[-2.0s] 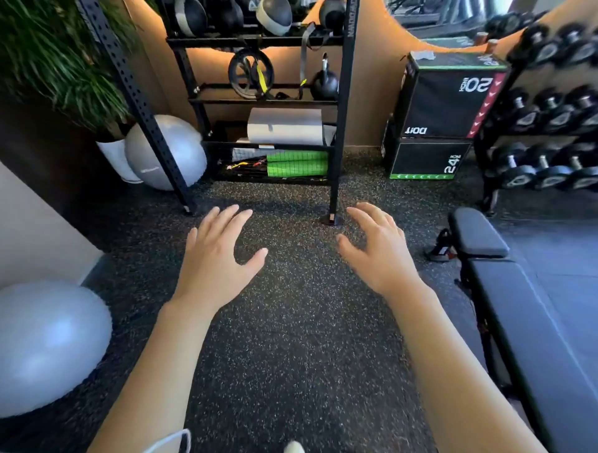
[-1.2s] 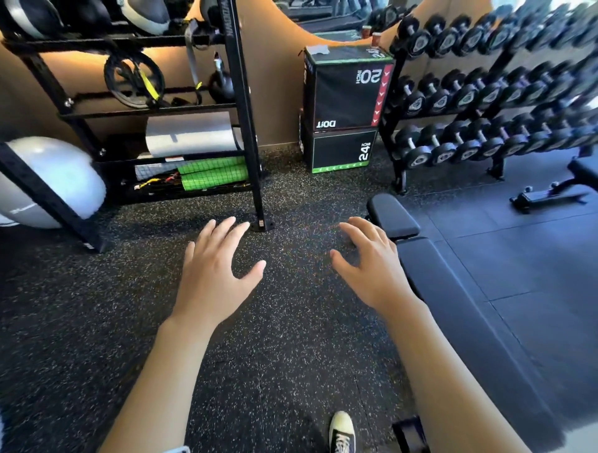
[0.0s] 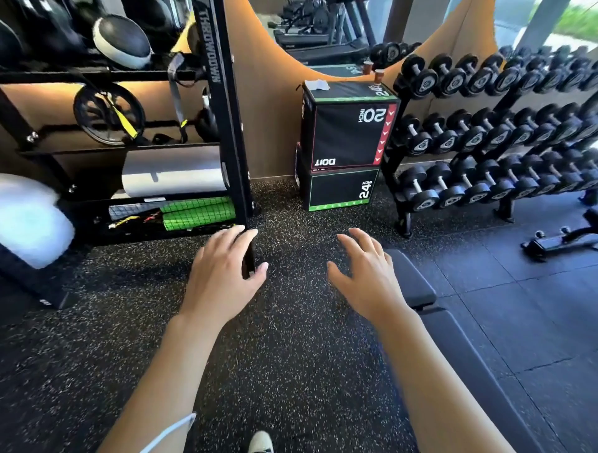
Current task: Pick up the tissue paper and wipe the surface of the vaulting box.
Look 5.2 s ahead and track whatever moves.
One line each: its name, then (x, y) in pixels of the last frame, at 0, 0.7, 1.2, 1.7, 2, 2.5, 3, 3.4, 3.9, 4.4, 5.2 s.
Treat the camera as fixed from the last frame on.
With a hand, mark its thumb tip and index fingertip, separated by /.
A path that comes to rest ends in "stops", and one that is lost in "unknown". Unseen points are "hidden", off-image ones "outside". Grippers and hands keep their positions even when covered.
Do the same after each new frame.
left hand: (264, 263)/(251, 229) (262, 179)/(255, 156) (326, 135)/(320, 117) (340, 121)/(335, 107) (327, 103)/(323, 91) (312, 83)/(309, 72) (313, 74)/(310, 65) (324, 67)/(320, 60) (319, 69)/(315, 63) (306, 67)/(303, 63) (304, 82)/(303, 78)
right hand: (329, 262)/(342, 234) (317, 187)/(329, 173) (369, 149)/(377, 139) (375, 133)/(382, 126) (359, 114)/(366, 108) (341, 90)/(348, 84) (342, 78)/(347, 73) (349, 72)/(352, 70) (341, 74)/(343, 72) (322, 73)/(325, 71) (313, 86)/(313, 85)

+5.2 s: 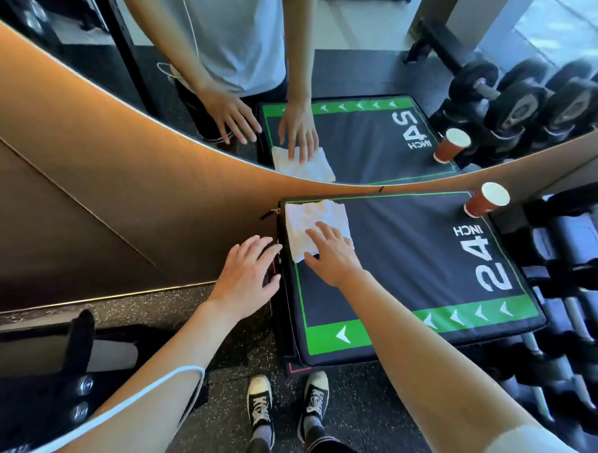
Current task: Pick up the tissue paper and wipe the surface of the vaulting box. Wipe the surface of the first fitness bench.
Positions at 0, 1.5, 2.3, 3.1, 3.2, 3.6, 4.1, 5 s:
white tissue paper: (316, 224) (372, 300) (366, 312) (387, 303) (397, 302) (447, 348) outside outside
left hand: (278, 274)/(277, 245) (344, 326)/(343, 294) (340, 315)/(341, 286) (359, 297)/(361, 269) (369, 295)/(373, 268) (413, 322)/(428, 298) outside outside
right hand: (306, 254)/(309, 235) (365, 325)/(362, 281) (363, 319)/(369, 290) (389, 298)/(404, 303) (397, 298)/(414, 304) (454, 343)/(471, 352) outside unknown

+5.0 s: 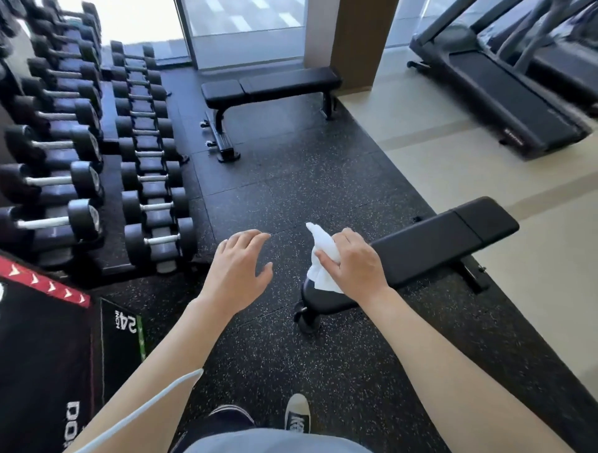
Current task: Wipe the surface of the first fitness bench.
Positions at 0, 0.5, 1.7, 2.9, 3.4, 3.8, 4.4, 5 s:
white tissue paper: (323, 257) (361, 230) (390, 243) (325, 282) (315, 295) (319, 275) (317, 278) (316, 293)
left hand: (269, 263)/(266, 235) (313, 221)/(311, 199) (362, 259)/(351, 240) (317, 300)/(307, 289) (318, 306)/(303, 291) (322, 309)/(303, 290) (320, 314)/(302, 290) (324, 315)/(304, 289)
right hand: (321, 248)/(337, 252) (359, 221)/(372, 226) (389, 238)/(391, 233) (322, 282)/(322, 273) (315, 297)/(317, 294) (316, 275)/(318, 272) (315, 279)/(316, 275) (317, 296)/(317, 292)

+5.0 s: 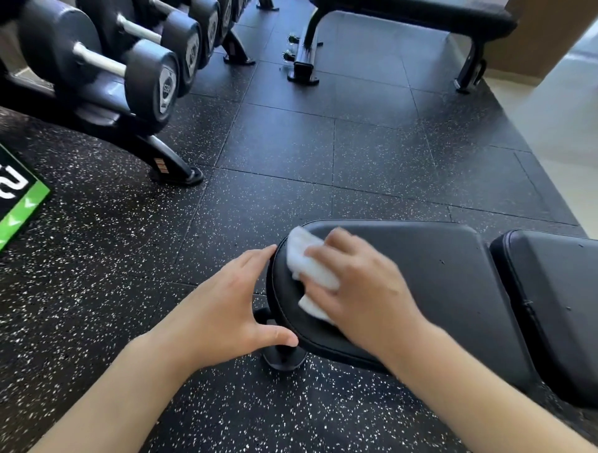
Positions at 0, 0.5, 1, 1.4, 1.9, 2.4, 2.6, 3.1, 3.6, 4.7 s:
white tissue paper: (312, 267) (296, 270) (292, 253) (281, 256) (309, 283) (325, 299) (386, 248) (374, 238) (364, 241) (305, 282)
left hand: (298, 346)/(282, 240) (292, 322)/(279, 243) (283, 315)/(269, 251) (279, 306)/(268, 252) (280, 274)/(283, 242) (290, 268)/(299, 232) (289, 271)/(298, 234) (308, 279)/(308, 235) (297, 266)/(309, 235) (286, 256)/(299, 232)
right hand: (307, 276)/(315, 268) (291, 278)/(300, 270) (281, 250)/(289, 248) (269, 251)/(277, 252) (306, 291)/(309, 283) (322, 310)/(323, 299) (373, 249)/(376, 241) (365, 240)/(370, 233) (356, 246)/(361, 235) (306, 294)/(313, 283)

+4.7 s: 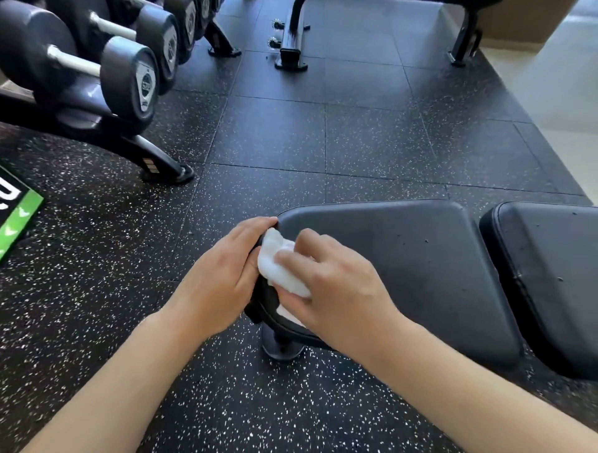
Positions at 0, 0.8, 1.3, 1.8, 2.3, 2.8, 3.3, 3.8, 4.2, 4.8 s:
white tissue paper: (281, 270) (337, 214) (324, 225) (323, 223) (378, 200) (386, 195) (407, 218) (443, 213) (452, 209) (449, 240)
left hand: (261, 245)/(275, 220) (259, 250)/(268, 220) (262, 253)/(270, 223) (280, 258)/(282, 220) (314, 262)/(317, 229) (311, 258)/(315, 232) (344, 266)/(350, 243) (356, 269)/(363, 245) stops
right hand: (282, 281)/(289, 270) (330, 216)/(335, 207) (318, 234)/(322, 221) (321, 236)/(324, 219) (368, 203)/(372, 191) (378, 199)/(381, 188) (402, 225)/(402, 212) (436, 215)/(443, 203) (441, 209)/(447, 202) (443, 246)/(440, 229)

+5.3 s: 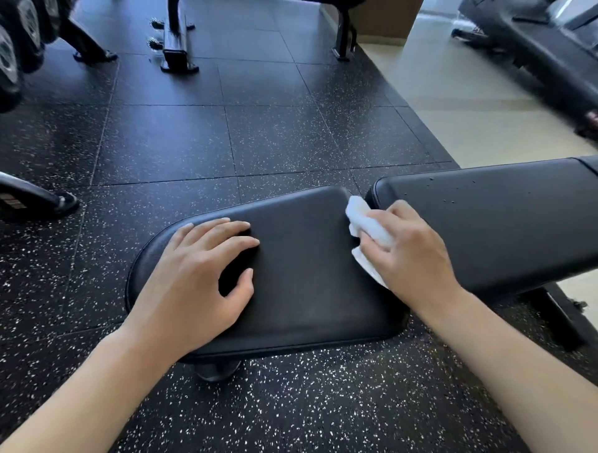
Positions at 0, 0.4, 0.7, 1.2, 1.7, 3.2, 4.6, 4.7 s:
white tissue paper: (367, 232) (313, 242) (330, 224) (316, 210) (313, 203) (218, 249) (175, 277) (160, 303)
left hand: (246, 273)/(253, 245) (249, 275)/(256, 246) (247, 274)/(257, 246) (244, 267)/(254, 245) (225, 271)/(239, 250) (145, 265)/(164, 241) (126, 290)/(136, 258) (127, 287)/(137, 258)
right hand: (362, 237)/(358, 222) (313, 250)/(313, 233) (329, 237)/(327, 219) (314, 223)/(317, 202) (307, 210)/(308, 196) (222, 263)/(225, 246) (181, 293)/(190, 277) (167, 322)/(176, 305)

